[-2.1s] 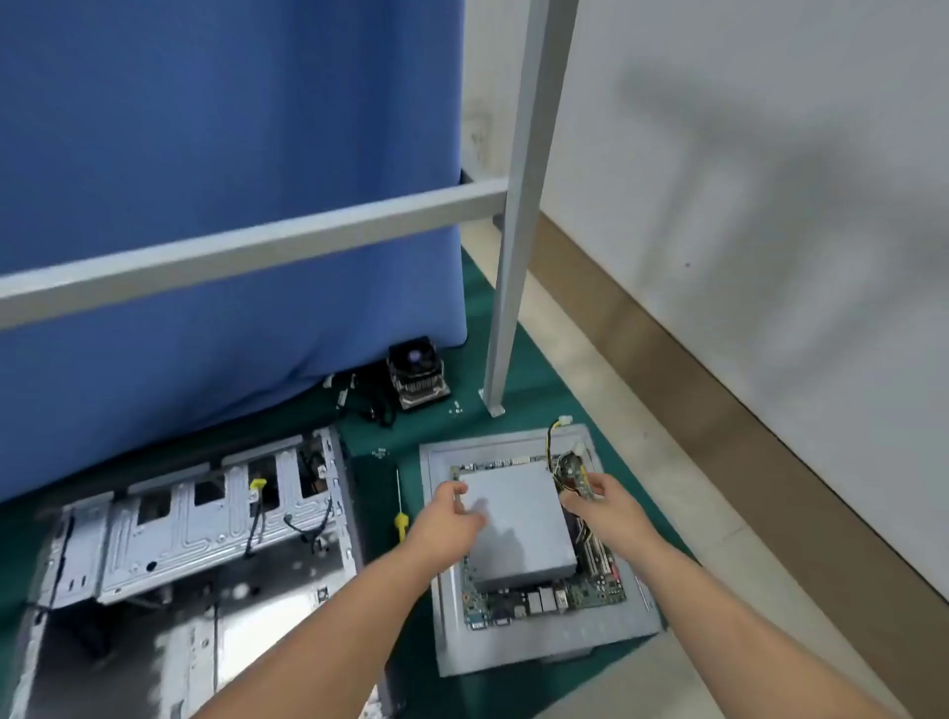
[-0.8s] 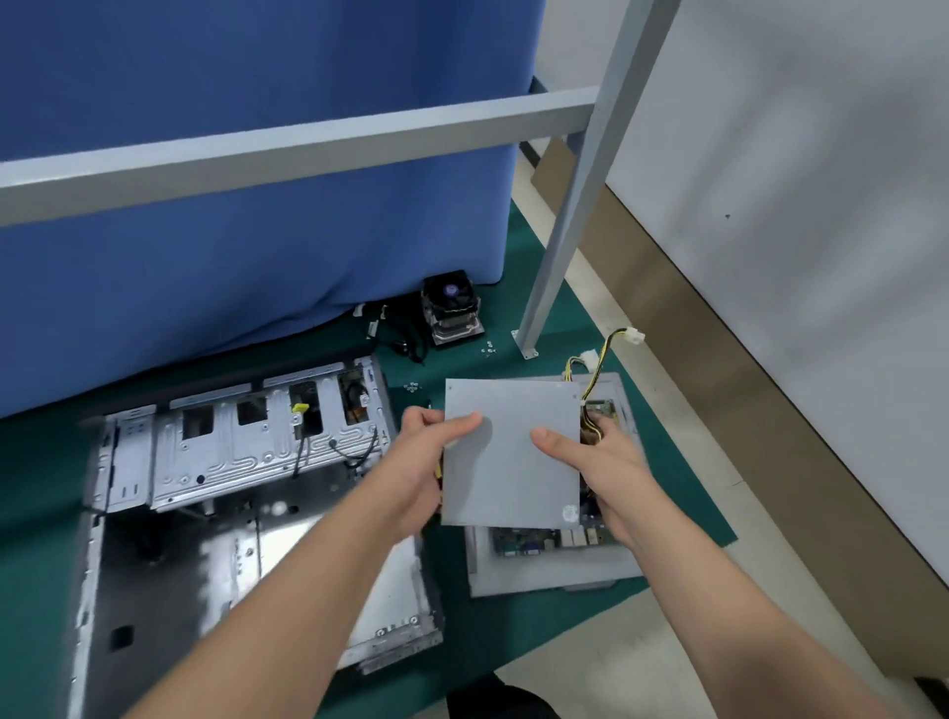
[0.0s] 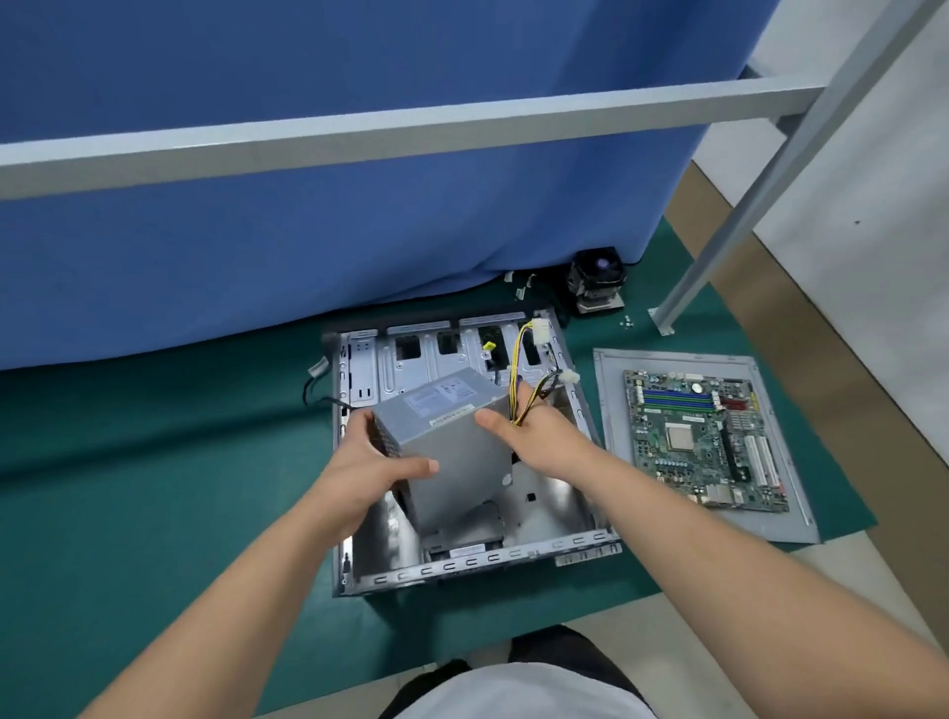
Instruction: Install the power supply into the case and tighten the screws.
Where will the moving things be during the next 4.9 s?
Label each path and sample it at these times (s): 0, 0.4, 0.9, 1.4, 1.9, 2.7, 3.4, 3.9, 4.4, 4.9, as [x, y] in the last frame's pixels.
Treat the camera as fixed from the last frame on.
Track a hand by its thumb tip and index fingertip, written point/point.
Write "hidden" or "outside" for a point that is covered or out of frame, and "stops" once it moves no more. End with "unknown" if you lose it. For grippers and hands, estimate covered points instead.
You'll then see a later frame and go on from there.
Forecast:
gray power supply unit: [446, 445] [444, 453] [448, 468] [453, 471] [461, 466] [444, 468] [404, 476] [381, 487] stops
left hand: [438, 473]/[399, 416] [440, 510]/[395, 444] [446, 530]/[405, 464] [417, 490]/[411, 457] [430, 492]/[421, 461] [383, 449]/[398, 439] [336, 432]/[340, 391] stops
right hand: [473, 410]/[504, 425] [487, 450]/[493, 454] [499, 437]/[494, 450] [510, 419]/[520, 439] [497, 413]/[504, 416] [418, 522]/[471, 442] [412, 541]/[422, 458] [406, 546]/[386, 465] [389, 551]/[383, 472] [365, 482]/[378, 427]

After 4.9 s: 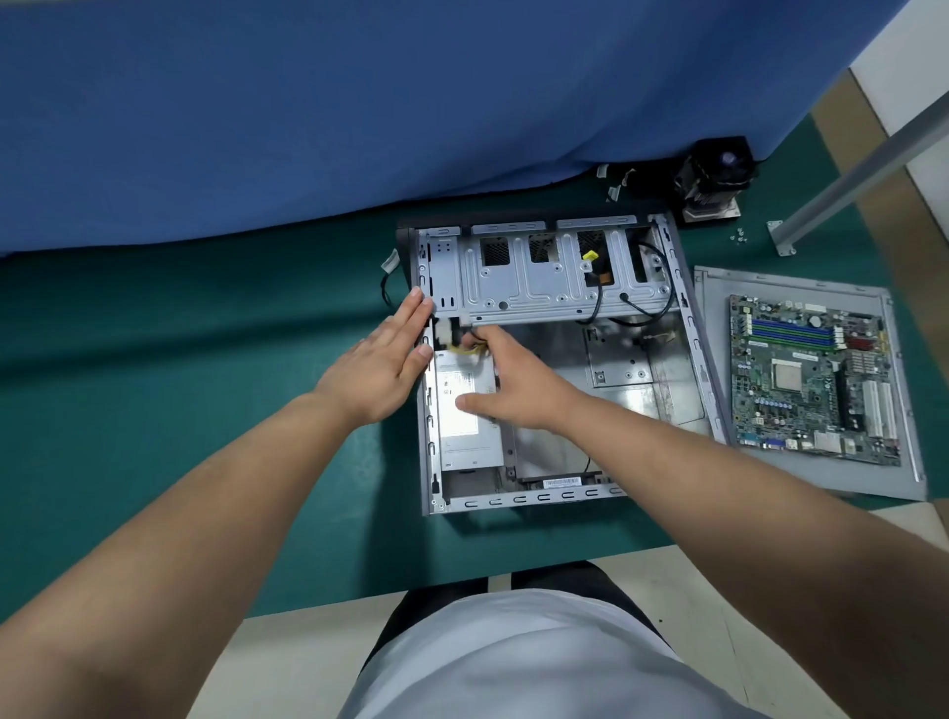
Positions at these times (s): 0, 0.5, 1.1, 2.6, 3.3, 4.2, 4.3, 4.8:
gray power supply unit: [469, 411] [468, 407] [472, 437] [466, 426] stops
open computer case: [560, 365] [560, 365] [560, 365] [560, 365] [555, 377] [539, 342] [539, 341] [533, 334]
left hand: [428, 344]/[431, 296] [429, 343]/[429, 297] [426, 342]/[427, 299] [465, 333]/[445, 325] [467, 334]/[459, 313] [402, 335]/[435, 292] [404, 334]/[435, 291] [493, 360]/[468, 365]
right hand: [454, 401]/[464, 341] [447, 379]/[461, 363] [448, 393]/[463, 396] [460, 291]/[476, 296] [653, 330]/[683, 280] [669, 317]/[655, 277] [669, 319]/[657, 279] [534, 430]/[535, 417]

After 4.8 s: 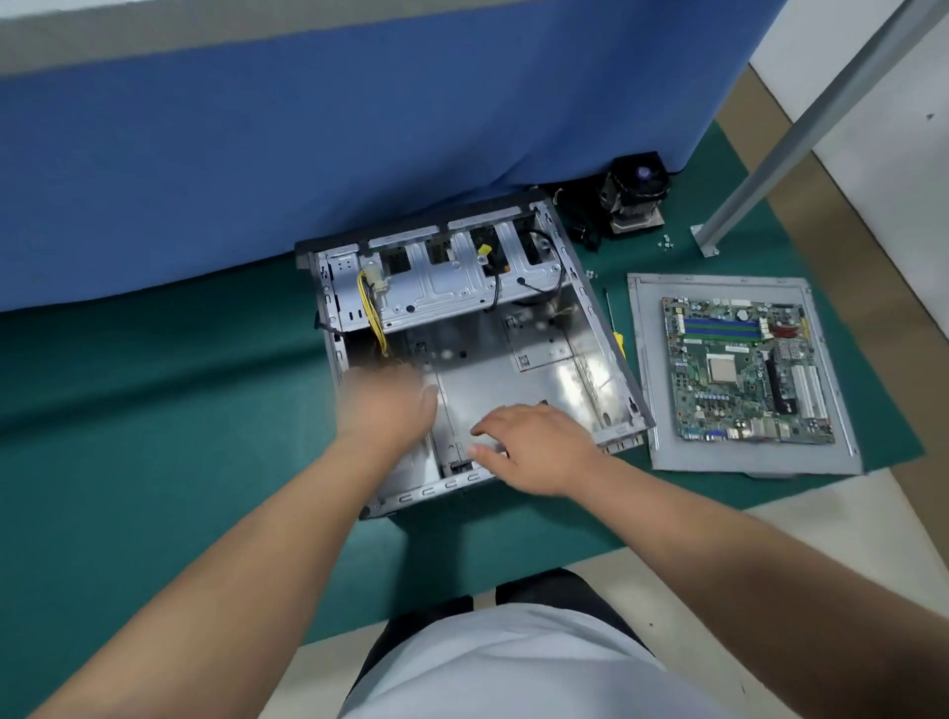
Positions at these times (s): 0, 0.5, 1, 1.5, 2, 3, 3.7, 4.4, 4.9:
yellow and green screwdriver: [618, 340] [618, 340] [618, 340] [618, 340] [618, 340] [618, 340] [618, 340] [618, 338] [640, 289]
small silver screw: hidden hidden hidden hidden hidden [627, 261] [619, 279] [592, 257] [572, 240]
left hand: [430, 383]/[409, 390] [424, 390]/[409, 390] [435, 364]/[431, 368] [591, 261]/[586, 239] [581, 263]/[585, 239] [620, 267]/[630, 255] [617, 284]/[610, 281] [587, 266]/[603, 266] [569, 251]/[575, 251]
right hand: [473, 447]/[479, 434] [480, 429]/[513, 457] [488, 413]/[487, 419] [691, 251]/[688, 252] [687, 245]/[675, 241] [623, 273]/[625, 264] [629, 279]/[611, 260] [623, 348]/[624, 335] [635, 297]/[621, 289]

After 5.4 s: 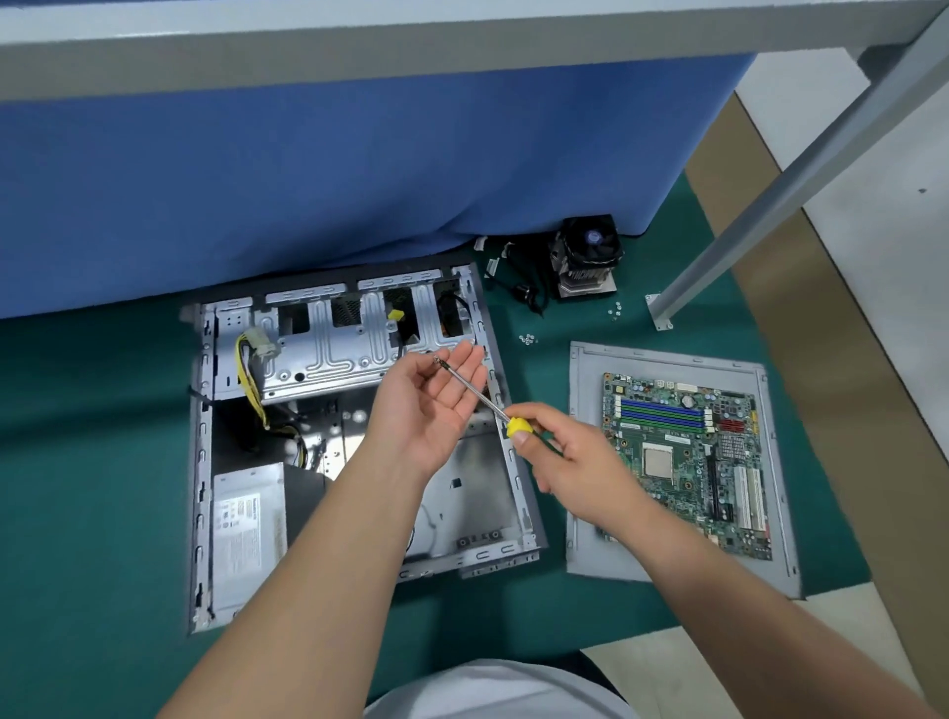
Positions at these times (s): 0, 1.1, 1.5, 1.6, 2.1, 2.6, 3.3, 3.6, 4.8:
yellow and green screwdriver: [517, 427] outside outside outside outside outside outside outside outside
small silver screw: [434, 356] [254, 589] [288, 624] [290, 615] [291, 612] [286, 615] [270, 636] [270, 637] [264, 648]
left hand: [446, 362]/[455, 356] [255, 590]/[267, 591] [283, 625]/[301, 624] [284, 620]/[300, 618] [285, 618]/[304, 616] [283, 647]/[300, 620] [284, 648]/[276, 632] [247, 631]/[256, 563] [228, 659]/[234, 634]
right hand: [514, 432]/[500, 416] outside/[258, 717] outside outside outside outside outside outside outside

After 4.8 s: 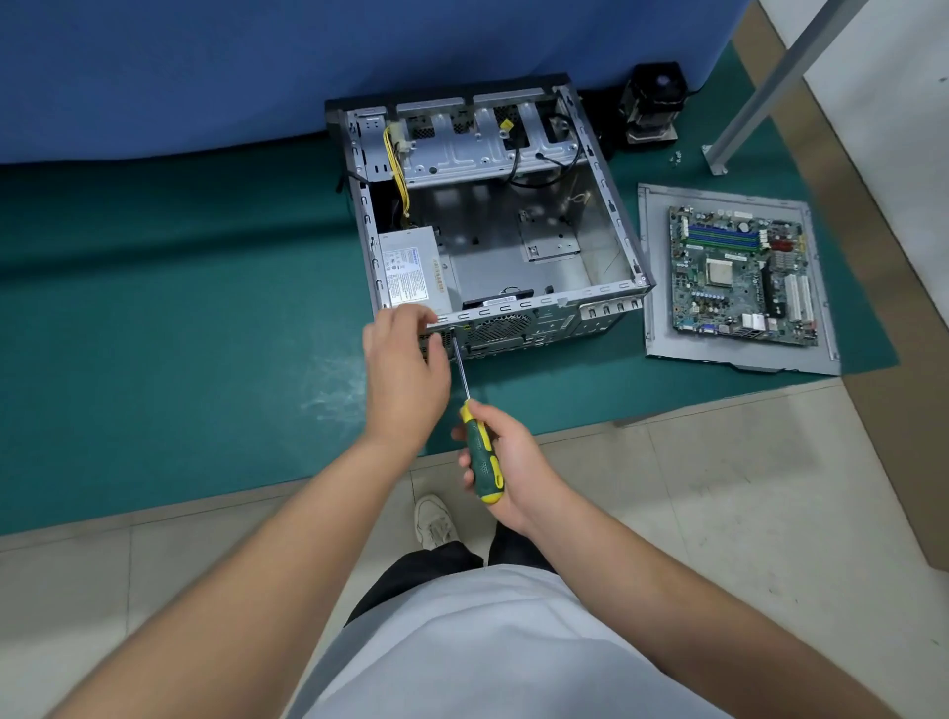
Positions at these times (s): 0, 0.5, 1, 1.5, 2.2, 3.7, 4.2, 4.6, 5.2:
yellow and green screwdriver: [470, 414] [473, 411] [473, 414] [473, 414] [474, 411] [496, 388] [676, 182] [721, 161] [691, 163]
left hand: [430, 336]/[432, 319] [467, 371]/[465, 350] [470, 365]/[465, 344] [472, 364]/[455, 342] [421, 336]/[427, 286] [429, 333]/[433, 287] [547, 187]/[542, 172] [616, 144]/[604, 127] [602, 142]/[600, 148]
right hand: [462, 411]/[454, 424] [473, 395]/[453, 427] [478, 415]/[454, 444] [461, 418]/[461, 439] [479, 401]/[452, 430] [497, 363]/[486, 391] [671, 168]/[657, 211] [706, 157]/[702, 177] [680, 162]/[679, 166]

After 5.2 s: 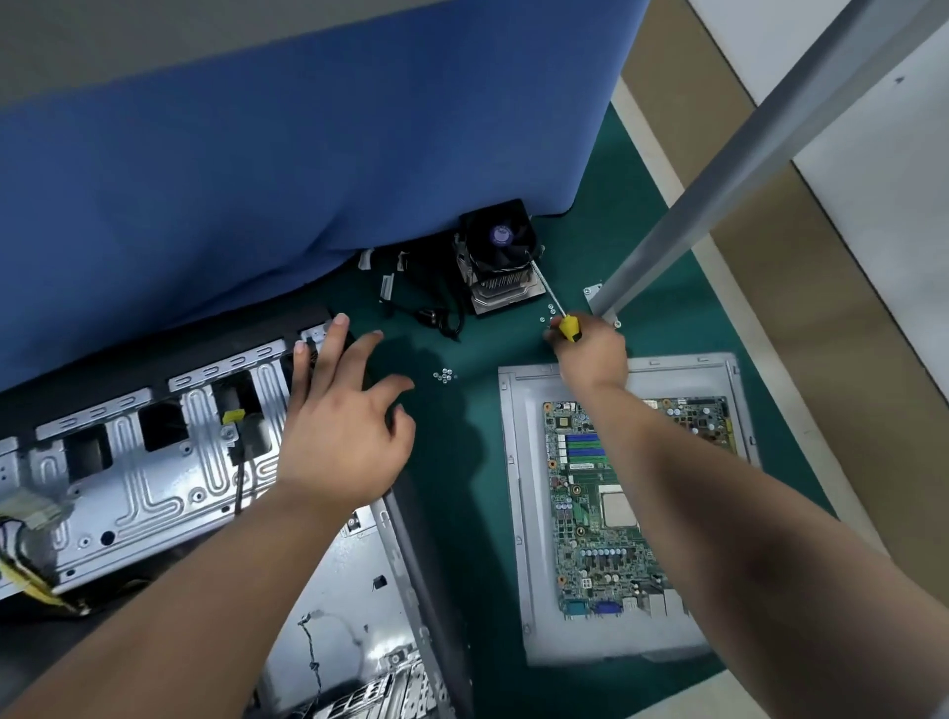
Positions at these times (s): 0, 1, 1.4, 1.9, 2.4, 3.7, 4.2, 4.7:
yellow and green screwdriver: [569, 326] [429, 542] outside outside outside outside outside outside
small silver screw: hidden [360, 543] outside outside outside outside outside outside
left hand: [395, 407]/[406, 388] [350, 531]/[364, 558] outside outside outside outside outside outside
right hand: [553, 327]/[554, 328] [371, 547]/[369, 550] outside outside outside outside outside outside

